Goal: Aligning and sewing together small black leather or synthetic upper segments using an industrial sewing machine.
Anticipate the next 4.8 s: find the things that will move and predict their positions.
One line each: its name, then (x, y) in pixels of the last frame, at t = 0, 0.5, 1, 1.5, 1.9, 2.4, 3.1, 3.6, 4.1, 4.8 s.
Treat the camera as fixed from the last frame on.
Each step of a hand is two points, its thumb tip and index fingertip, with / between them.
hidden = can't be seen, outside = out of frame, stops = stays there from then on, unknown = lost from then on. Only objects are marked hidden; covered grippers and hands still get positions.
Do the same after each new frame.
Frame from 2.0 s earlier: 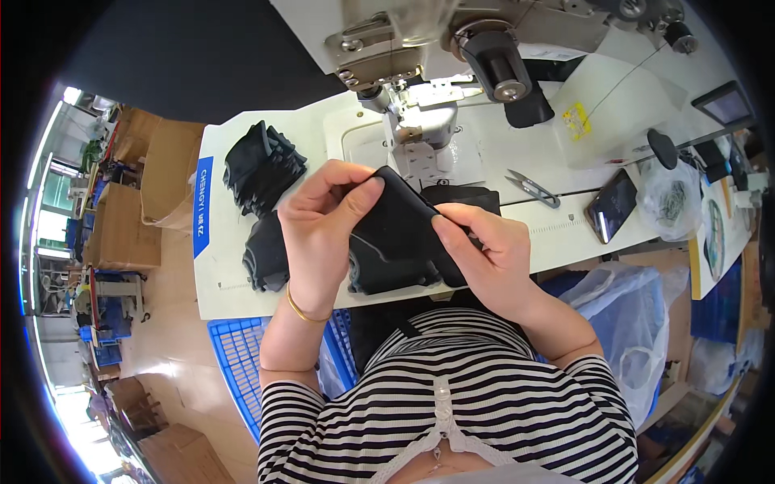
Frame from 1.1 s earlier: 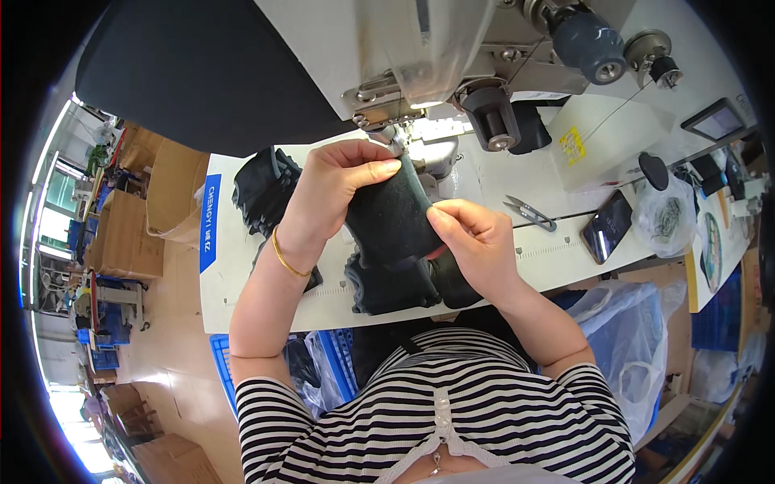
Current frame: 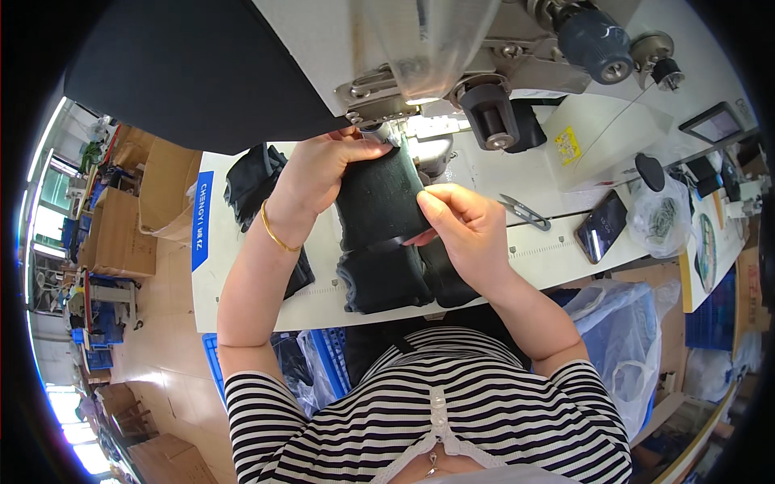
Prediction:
black fabric upper piece with grey edge: (380, 198) (378, 196) (374, 191) (368, 176) (372, 170) (385, 165) (376, 154) (380, 155) (388, 152) (381, 141)
left hand: (382, 143)/(381, 131) (376, 153)/(380, 141) (378, 142)/(379, 129) (361, 124)/(359, 97) (353, 126)/(346, 105) (391, 192)/(379, 160) (386, 213)/(403, 176) (392, 202)/(409, 183) (381, 208)/(396, 176) (371, 171)/(390, 155)
right hand: (425, 197)/(411, 200) (425, 213)/(410, 219) (421, 205)/(409, 206) (416, 182)/(402, 185) (406, 179)/(392, 179) (414, 187)/(415, 175) (422, 182)/(408, 192) stops

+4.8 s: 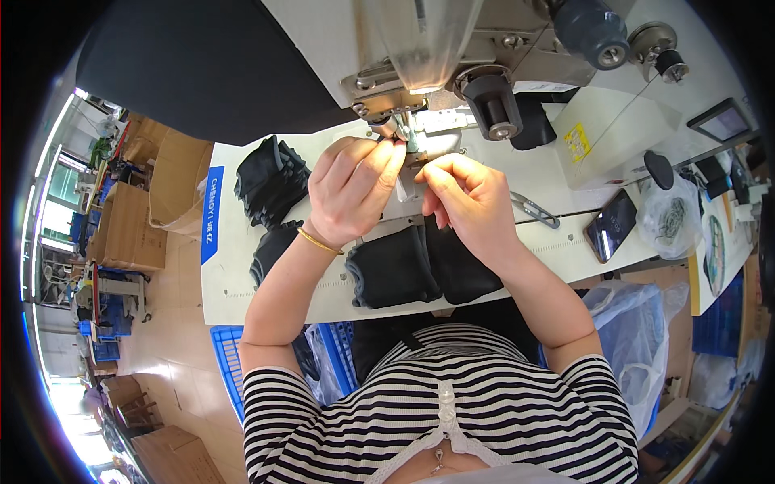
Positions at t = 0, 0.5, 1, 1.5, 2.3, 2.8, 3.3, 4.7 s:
black fabric upper piece with grey edge: (390, 136) (393, 129) (383, 125) (378, 152) (273, 255) stops
black fabric upper piece with grey edge: (390, 267) (390, 267) (390, 267) (390, 267) (390, 267) (397, 270) (408, 270) (411, 245)
black leather upper piece: (461, 264) (461, 264) (461, 264) (461, 264) (461, 264) (459, 254) (441, 279) hidden
left hand: (380, 165)/(398, 149) (382, 155)/(392, 136) (385, 152)/(392, 136) (376, 161)/(379, 133) (414, 252)/(399, 229) (397, 246)/(398, 241) (425, 258)/(418, 252) (389, 213)/(388, 202)
right hand: (430, 174)/(420, 187) (429, 178)/(417, 190) (421, 191)/(412, 203) (476, 238)/(499, 206) (485, 234)/(489, 221) (494, 232)/(498, 224) (454, 245)/(454, 234) (447, 248)/(446, 235)

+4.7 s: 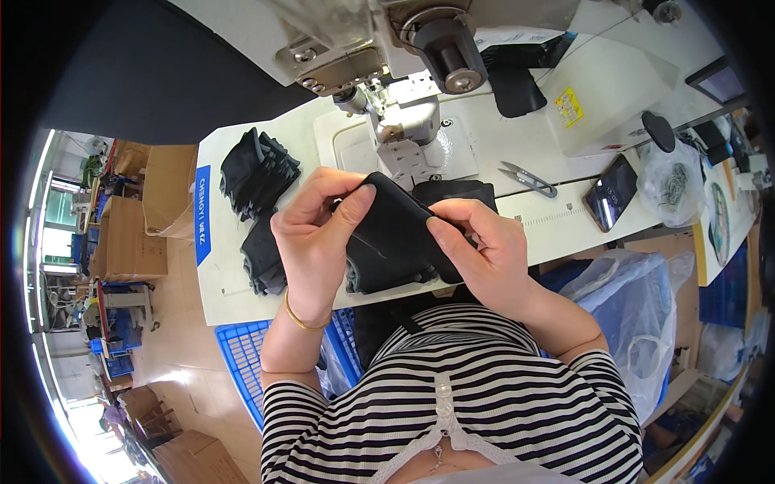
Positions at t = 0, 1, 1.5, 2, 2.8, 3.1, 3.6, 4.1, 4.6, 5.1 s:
black fabric upper piece with grey edge: (390, 226) (381, 207) (383, 199) (373, 185) (364, 176) (366, 177) (368, 167) (357, 160) (359, 140) (374, 139)
left hand: (368, 194)/(365, 183) (378, 167)/(376, 156) (377, 158)/(381, 146) (368, 131)/(369, 123) (361, 114)/(361, 109) (366, 117)/(361, 111) (364, 121)/(364, 110) (351, 114)/(357, 95) (335, 86)/(334, 63) (378, 166)/(360, 128)
right hand: (433, 226)/(432, 213) (431, 212)/(426, 209) (435, 202)/(430, 204) (424, 175)/(416, 181) (416, 163)/(404, 170) (418, 173)/(408, 180) (416, 182)/(405, 187) (407, 166)/(398, 170) (395, 147)/(384, 151) (398, 159)/(392, 147)

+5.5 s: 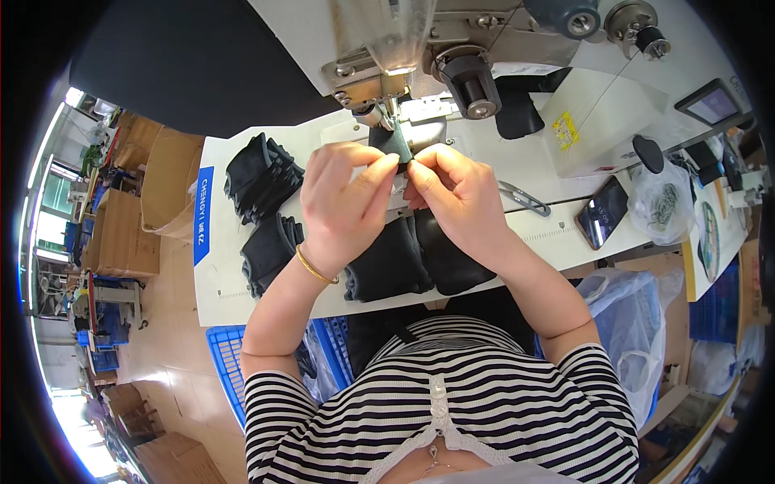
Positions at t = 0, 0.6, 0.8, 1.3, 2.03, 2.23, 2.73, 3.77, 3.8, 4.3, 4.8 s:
black fabric upper piece with grey edge: (389, 143) (388, 142) (391, 144) (387, 138) (379, 122) (379, 124) (369, 122) (343, 220) (346, 230) (384, 261) (376, 254)
metal thread snips: (526, 198) (526, 198) (526, 198) (526, 198) (526, 198) (526, 198) (526, 198) (514, 209) (499, 219) (441, 234) (442, 248)
left hand: (384, 170)/(386, 158) (384, 178)/(398, 166) (382, 178)/(396, 160) (377, 189)/(388, 158) (371, 142)/(378, 128) (372, 142)/(378, 129) (377, 141)/(381, 129) (311, 216)/(321, 208) (315, 232)/(325, 223) (355, 256)/(370, 251) (350, 264)/(373, 241)
right hand: (415, 170)/(411, 174) (415, 161)/(409, 178) (416, 165)/(413, 182) (410, 161)/(405, 178) (414, 172)/(405, 186) (411, 178)/(402, 191) (408, 195)/(401, 207) (517, 212)/(511, 201) (505, 216)/(496, 205) (434, 248)/(450, 227) (449, 246)/(437, 261)

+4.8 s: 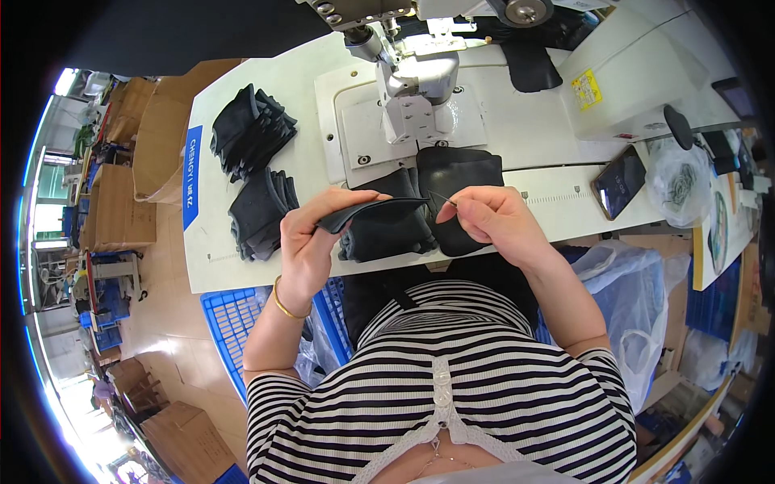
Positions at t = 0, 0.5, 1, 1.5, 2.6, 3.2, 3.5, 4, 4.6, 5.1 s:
black fabric upper piece with grey edge: (373, 209) (253, 208) stops
black fabric upper piece with grey edge: (384, 235) (384, 235) (384, 235) (384, 235) (384, 235) (384, 235) (384, 235) (377, 228) (404, 216) (409, 212)
black leather upper piece: (460, 194) (460, 194) (460, 194) (460, 194) (460, 198) (466, 198) (466, 199) (479, 153) (437, 220) (438, 219)
metal thread snips: (451, 203) (500, 173) (537, 154) stops
left hand: (343, 220)/(370, 194) (244, 228)/(247, 180) (269, 213)/(242, 193) (253, 200)/(236, 199) (401, 197)/(392, 185) (392, 195)/(385, 175) (394, 196)/(389, 181) (382, 218)/(376, 204) (410, 187)/(404, 178) (417, 182)/(413, 172)
right hand: (458, 202)/(443, 219) (501, 177)/(494, 179) (530, 162)/(542, 137) (479, 194)/(488, 158) (495, 184)/(490, 170) (503, 175)/(502, 161) (503, 175)/(504, 164) (503, 167)/(503, 148) (441, 191)/(437, 174) (442, 185)/(435, 174)

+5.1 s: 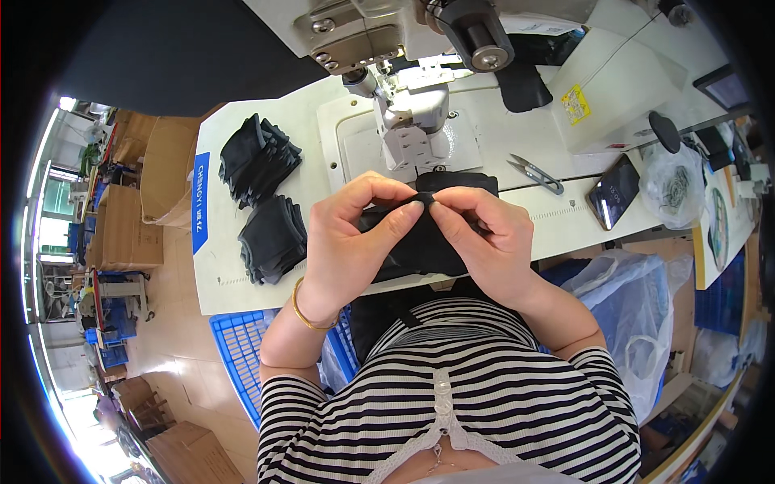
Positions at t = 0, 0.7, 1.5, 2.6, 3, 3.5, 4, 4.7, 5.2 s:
black fabric upper piece with grey edge: (409, 237) (396, 222) (388, 189) (380, 160) (379, 162) (370, 160) (371, 157) (360, 139) (391, 117)
left hand: (415, 209)/(411, 199) (375, 186)/(373, 176) (379, 149)/(380, 140) (378, 110)/(376, 102) (377, 108)/(376, 100) (372, 108)/(371, 104) (372, 111)/(370, 106) (353, 89)/(357, 66) (380, 128)/(348, 91)
right hand: (439, 211)/(432, 201) (440, 215)/(439, 206) (433, 195)/(428, 191) (428, 153)/(415, 156) (424, 155)/(412, 156) (422, 172)/(410, 179) (419, 177)/(410, 175) (408, 143)/(398, 145) (407, 135)/(398, 131)

